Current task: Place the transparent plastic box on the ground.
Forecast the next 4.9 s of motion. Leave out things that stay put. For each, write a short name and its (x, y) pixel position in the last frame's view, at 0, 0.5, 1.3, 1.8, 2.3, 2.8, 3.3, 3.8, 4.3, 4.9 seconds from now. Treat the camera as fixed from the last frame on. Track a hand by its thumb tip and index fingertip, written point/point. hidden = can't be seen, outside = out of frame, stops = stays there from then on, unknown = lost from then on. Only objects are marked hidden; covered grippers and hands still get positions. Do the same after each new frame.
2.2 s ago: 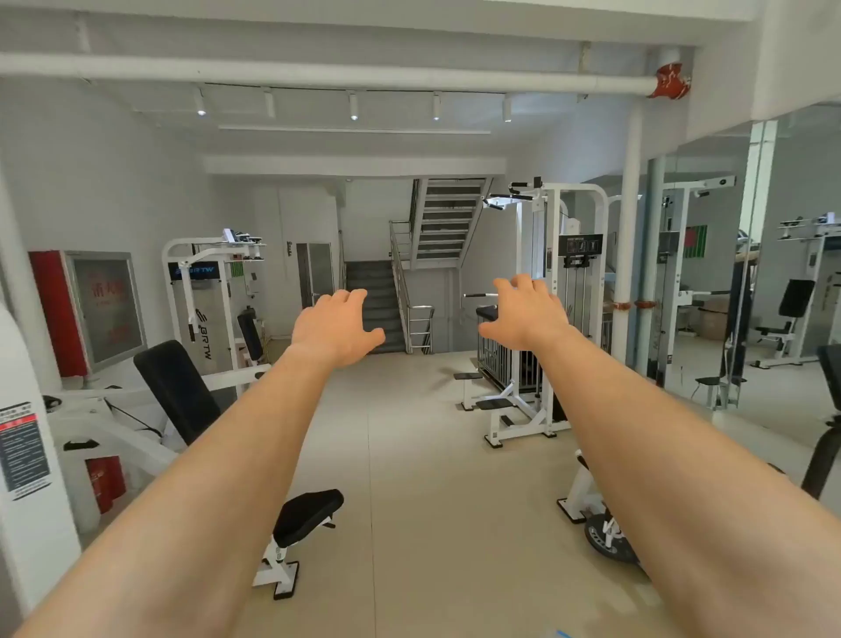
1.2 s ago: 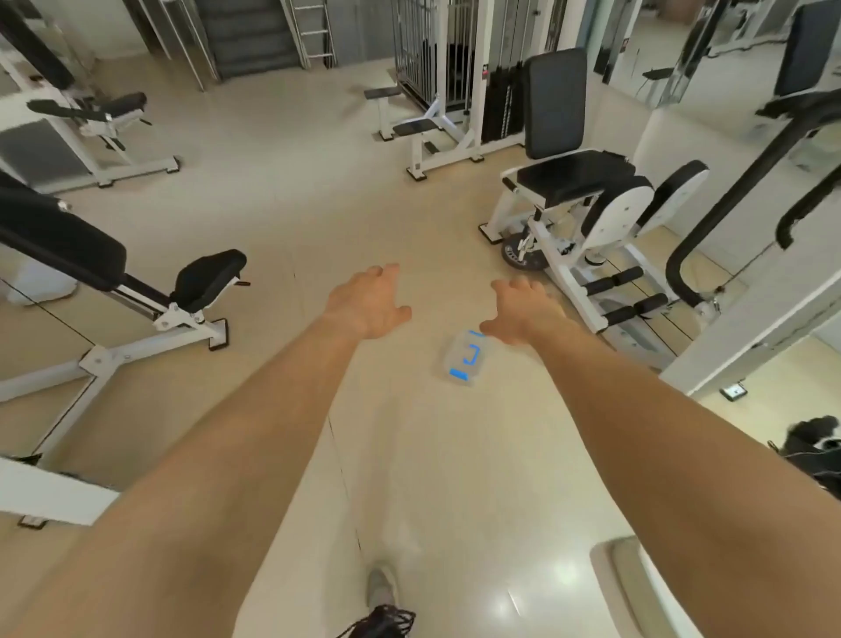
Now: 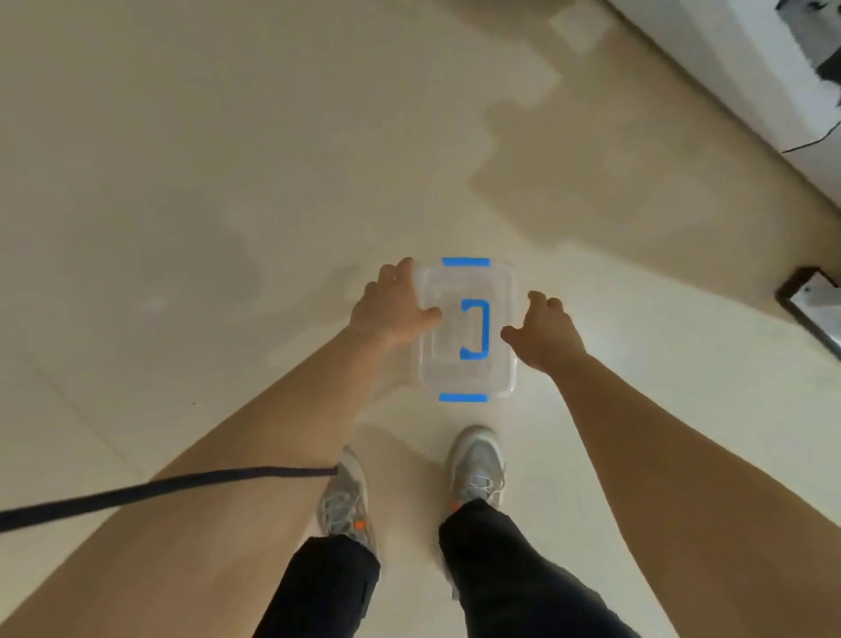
clear plastic box with blue handle: (465, 329) (470, 294) hidden hidden hidden hidden outside outside outside outside
left hand: (437, 310)/(407, 263) (423, 253)/(405, 245) unknown
right hand: (506, 331)/(532, 305) (523, 301)/(540, 291) unknown

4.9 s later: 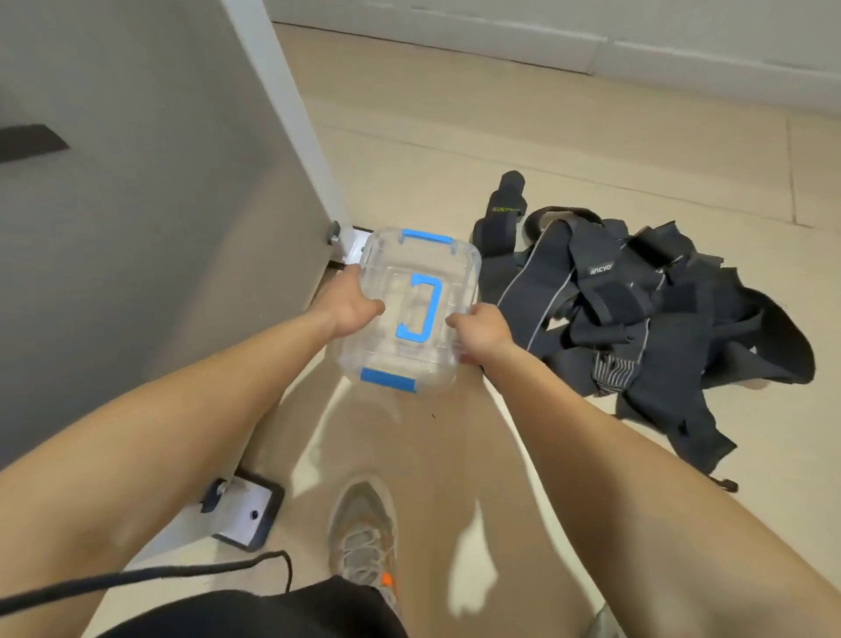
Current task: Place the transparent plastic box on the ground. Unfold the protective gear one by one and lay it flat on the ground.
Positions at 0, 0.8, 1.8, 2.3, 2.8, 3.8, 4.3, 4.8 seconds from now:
black wrist wrap with white logo: (605, 280) (605, 280) (608, 281) (610, 286) (582, 320) (581, 366) (584, 394) (577, 425)
black wrist wrap with white logo: hidden hidden (715, 303) (715, 303) (715, 303) (708, 316) (730, 329) (698, 360)
left hand: (383, 308)/(367, 287) (499, 275)/(481, 216) (576, 296)/(575, 298) (584, 298)/(579, 302) (589, 272)/(579, 276) (603, 292)/(606, 290) (599, 329)/(612, 325) (627, 376)/(613, 376)
right hand: (451, 322)/(454, 323) (634, 348)/(641, 334) (631, 303)/(642, 294) (611, 309)/(618, 310) (574, 362)/(579, 385) (680, 337)/(718, 327) (675, 378)/(685, 360) (657, 408)/(642, 408)

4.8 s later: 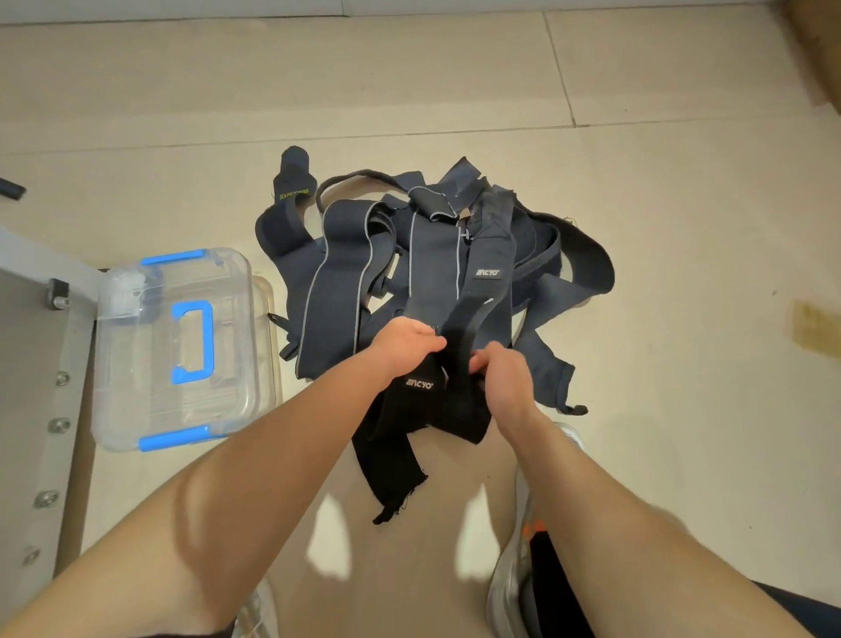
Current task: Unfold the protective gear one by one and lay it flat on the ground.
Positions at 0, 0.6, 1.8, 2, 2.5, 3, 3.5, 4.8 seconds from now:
black wrist wrap with white logo: (406, 410) (410, 382) (377, 336) (349, 280) (55, 326) (107, 386) (133, 331) (185, 381)
black wrist wrap with white logo: (478, 309) (487, 308) (470, 304) (446, 254) hidden hidden hidden (75, 468)
left hand: (443, 340)/(437, 342) (409, 289)/(429, 307) (375, 242)/(379, 220) (315, 141)/(278, 109) unknown
right hand: (479, 360)/(465, 366) (501, 306)/(510, 296) (479, 234)/(463, 194) (451, 104)/(428, 65) unknown

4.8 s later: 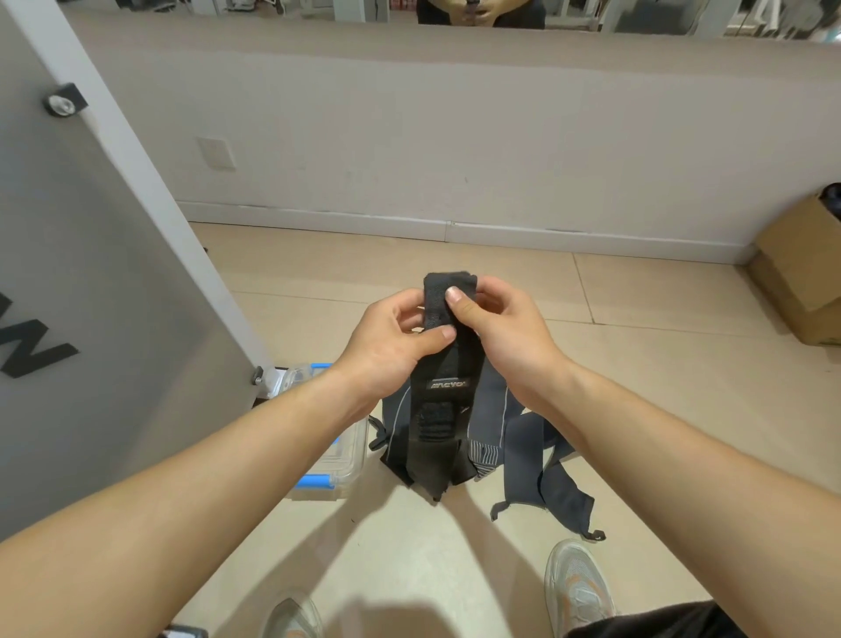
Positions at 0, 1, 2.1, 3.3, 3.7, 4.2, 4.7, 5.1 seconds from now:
black wrist wrap with white logo: (435, 395) (441, 358) (689, 382) (744, 500) (757, 496) (762, 508) (764, 539) (760, 533)
black wrist wrap with white logo: (443, 395) (446, 358) (698, 385) (748, 501) (761, 498) (765, 509) (768, 540) (764, 534)
left hand: (450, 332)/(454, 301) (420, 236)/(423, 234) (732, 237)/(696, 238) (725, 422)/(730, 411) (771, 430)/(741, 404) (755, 550)/(727, 553) (752, 591)/outside (729, 558)/(733, 527)
right hand: (451, 291)/(442, 294) (450, 358)/(435, 349) (717, 378)/(694, 376) (746, 576)/(729, 577) (772, 569)/(787, 576) (783, 581)/(802, 585) (771, 628)/(798, 613) (718, 590)/(726, 560)

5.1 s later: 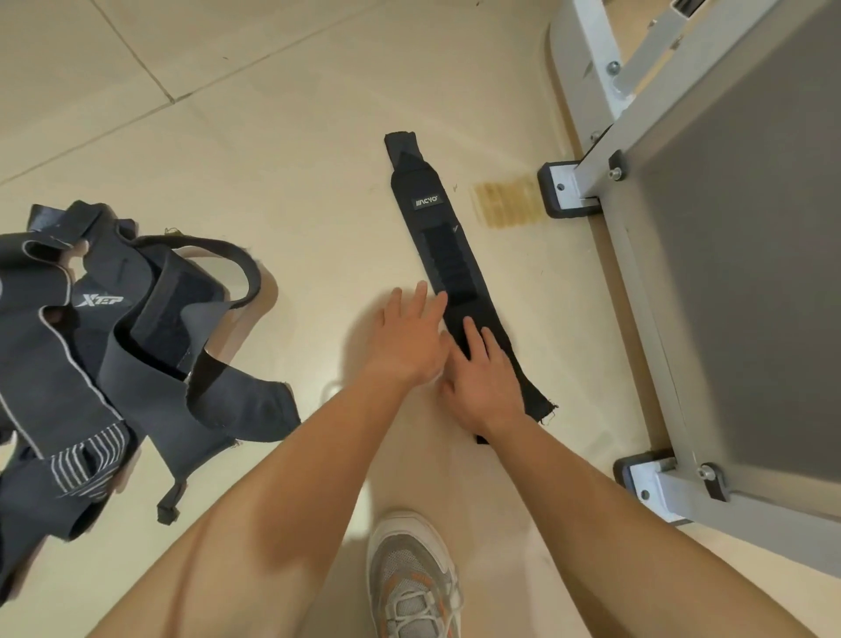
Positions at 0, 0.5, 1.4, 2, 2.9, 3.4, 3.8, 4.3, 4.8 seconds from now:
black wrist wrap with white logo: (457, 283) (398, 241) stops
black wrist wrap with white logo: (460, 283) (398, 241) stops
gray-edged wrap with striped end: (46, 375) (46, 375) (20, 365) outside hidden hidden outside (135, 483) (110, 493)
left hand: (444, 331)/(439, 289) (385, 286)/(380, 249) (19, 408)/outside outside unknown
right hand: (448, 370)/(448, 328) (405, 325)/(410, 290) (17, 356)/(16, 316) outside unknown

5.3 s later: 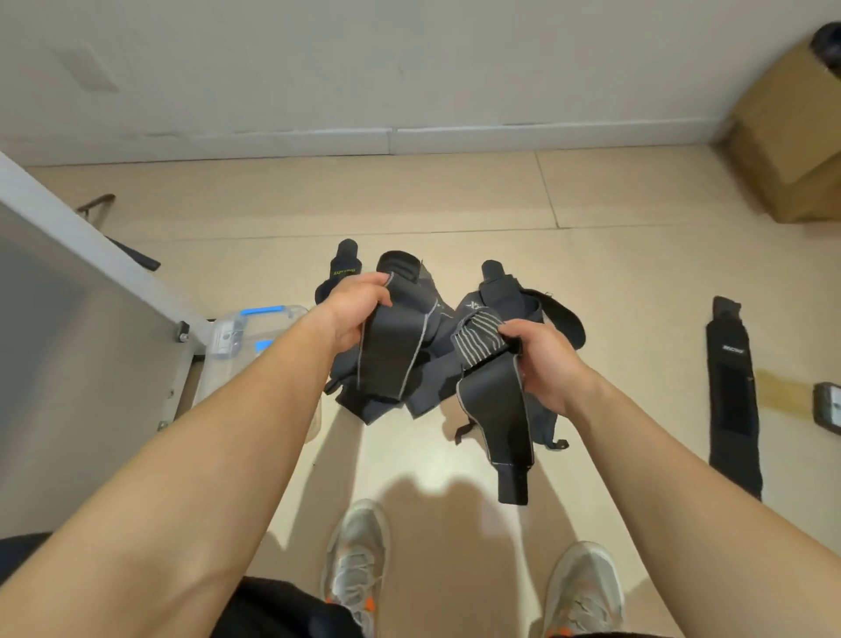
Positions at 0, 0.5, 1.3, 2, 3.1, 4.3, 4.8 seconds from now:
gray-edged wrap with striped end: (494, 395) (446, 364) (591, 331) (591, 319) (531, 384) (503, 370) (508, 362)
gray-edged wrap with striped end: (393, 338) (405, 312) (469, 322) (451, 310) (489, 310) (487, 358) (481, 346)
left hand: (388, 306)/(398, 285) (402, 250)/(416, 262) (434, 336)/(443, 323) (461, 185)/(475, 191) (495, 218)/(509, 199) (545, 227)/(538, 233) (499, 239)/(517, 224)
right hand: (498, 326)/(486, 327) (461, 309)/(449, 305) (630, 252)/(618, 251) (637, 237)/(605, 198) (584, 242)/(561, 253) (557, 191)/(566, 187) (508, 235)/(509, 190)

